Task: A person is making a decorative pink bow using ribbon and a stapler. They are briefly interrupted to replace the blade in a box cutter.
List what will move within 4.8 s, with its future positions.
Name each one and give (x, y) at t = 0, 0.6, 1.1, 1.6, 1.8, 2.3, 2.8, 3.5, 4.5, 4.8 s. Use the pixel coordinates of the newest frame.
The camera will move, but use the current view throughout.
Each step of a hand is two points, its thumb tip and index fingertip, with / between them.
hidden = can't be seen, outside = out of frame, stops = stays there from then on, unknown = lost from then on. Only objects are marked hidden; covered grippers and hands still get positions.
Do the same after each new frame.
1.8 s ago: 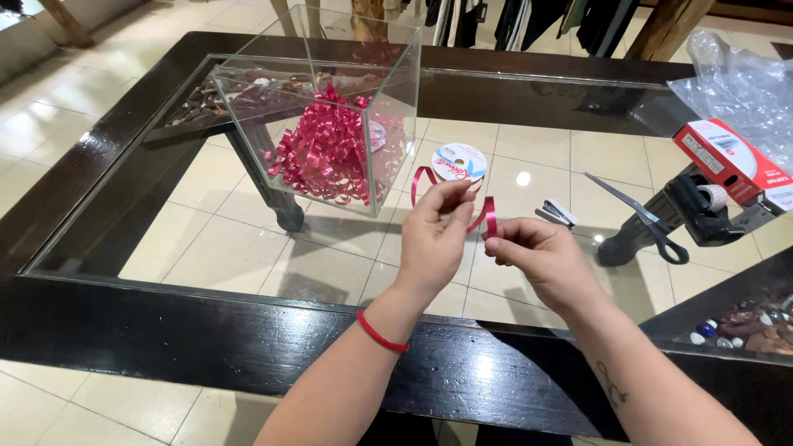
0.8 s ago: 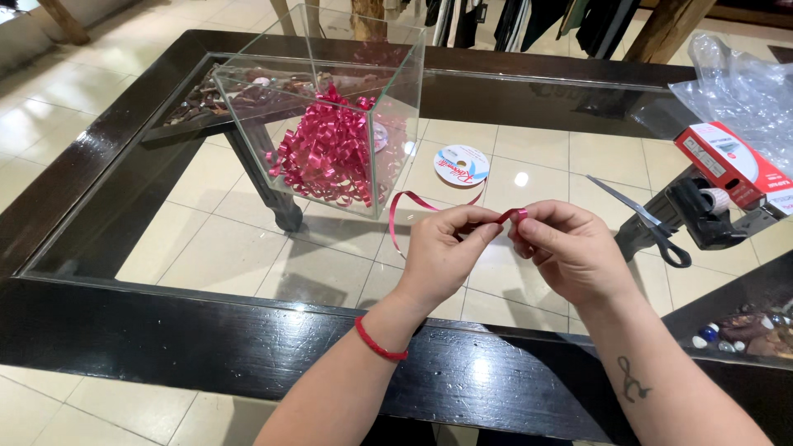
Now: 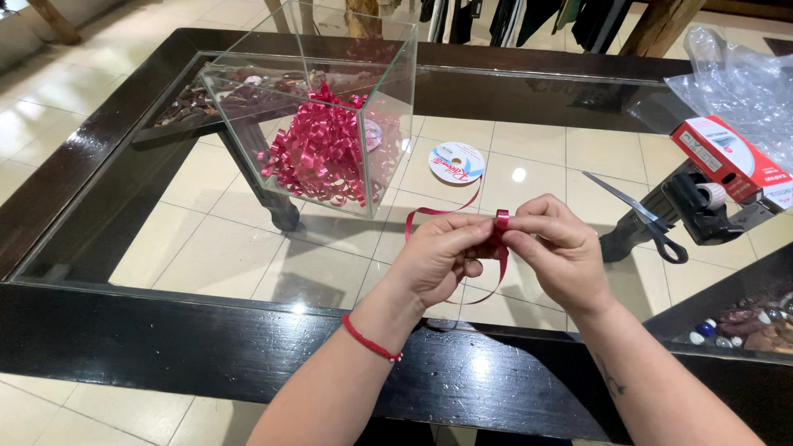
pink satin ribbon: (501, 227) (500, 232) (493, 241) (492, 243) (492, 244) (496, 241) (480, 231) (484, 236) (495, 248) (498, 248)
left hand: (493, 226)/(499, 226) (493, 229)/(494, 229) (499, 235)/(498, 235) (501, 238)/(498, 236) (498, 237)/(497, 233) (495, 238)/(495, 234) (482, 221)/(479, 219) (488, 228)/(482, 226) (499, 250)/(497, 245) (503, 253)/(500, 249)
right hand: (502, 233)/(501, 221) (521, 222)/(498, 220) (504, 229)/(503, 224) (501, 233)/(503, 227) (503, 232)/(505, 230) (505, 230)/(504, 236) (486, 254)/(492, 235) (511, 227)/(501, 230) stops

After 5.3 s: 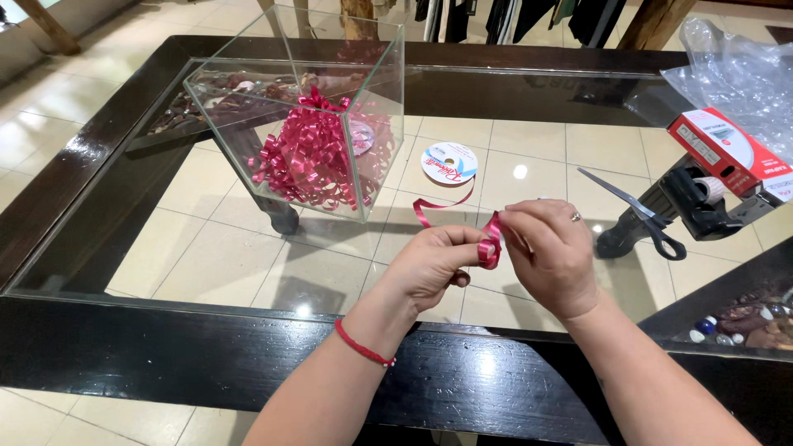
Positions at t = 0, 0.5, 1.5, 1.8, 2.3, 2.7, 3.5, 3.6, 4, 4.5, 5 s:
pink satin ribbon: (489, 245) (482, 235) (488, 237) (493, 240) (488, 241) (488, 247) (478, 235) (477, 235) (471, 232) (473, 234) (488, 243)
left hand: (497, 250)/(493, 247) (489, 232)/(486, 229) (489, 240)/(483, 232) (488, 242)/(485, 235) (485, 243)/(481, 237) (493, 249)/(486, 246) (482, 231)/(475, 229) (481, 231)/(473, 229) (475, 222)/(469, 222) (482, 226)/(473, 229) (489, 240)/(485, 236)
right hand: (502, 217)/(498, 215) (492, 239)/(492, 229) (487, 237)/(486, 226) (488, 238)/(486, 226) (487, 240)/(489, 233) (497, 221)/(505, 200) (500, 229)/(490, 218) (496, 234)/(485, 223) (487, 243)/(474, 217) (489, 238)/(476, 217) (487, 236)/(485, 232)

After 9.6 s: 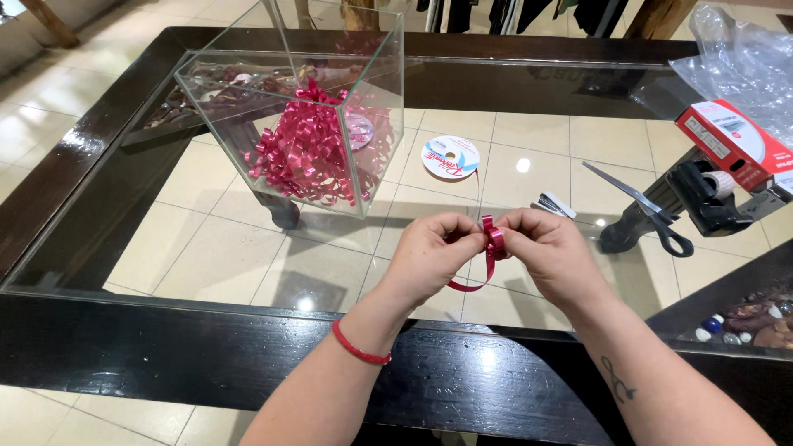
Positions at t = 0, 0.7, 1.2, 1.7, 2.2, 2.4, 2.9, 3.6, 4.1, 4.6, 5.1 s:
pink satin ribbon: (492, 239) (484, 238) (475, 232) (478, 234) (480, 234) (481, 236) (482, 240) (484, 237) (484, 239) (489, 240) (494, 238)
small white stapler: (554, 206) (554, 206) (554, 206) (555, 206) (522, 218) (518, 222) (510, 227) (513, 225) (509, 228) (511, 228) (516, 225)
right hand: (490, 234)/(490, 233) (486, 233)/(485, 231) (532, 199)/(530, 192) (548, 215)/(560, 198) (514, 228)/(507, 208) (511, 227)/(503, 216) (508, 223)/(497, 228) (504, 232)/(501, 219) (499, 239)/(495, 222) (504, 238)/(499, 228) (505, 234)/(500, 225)

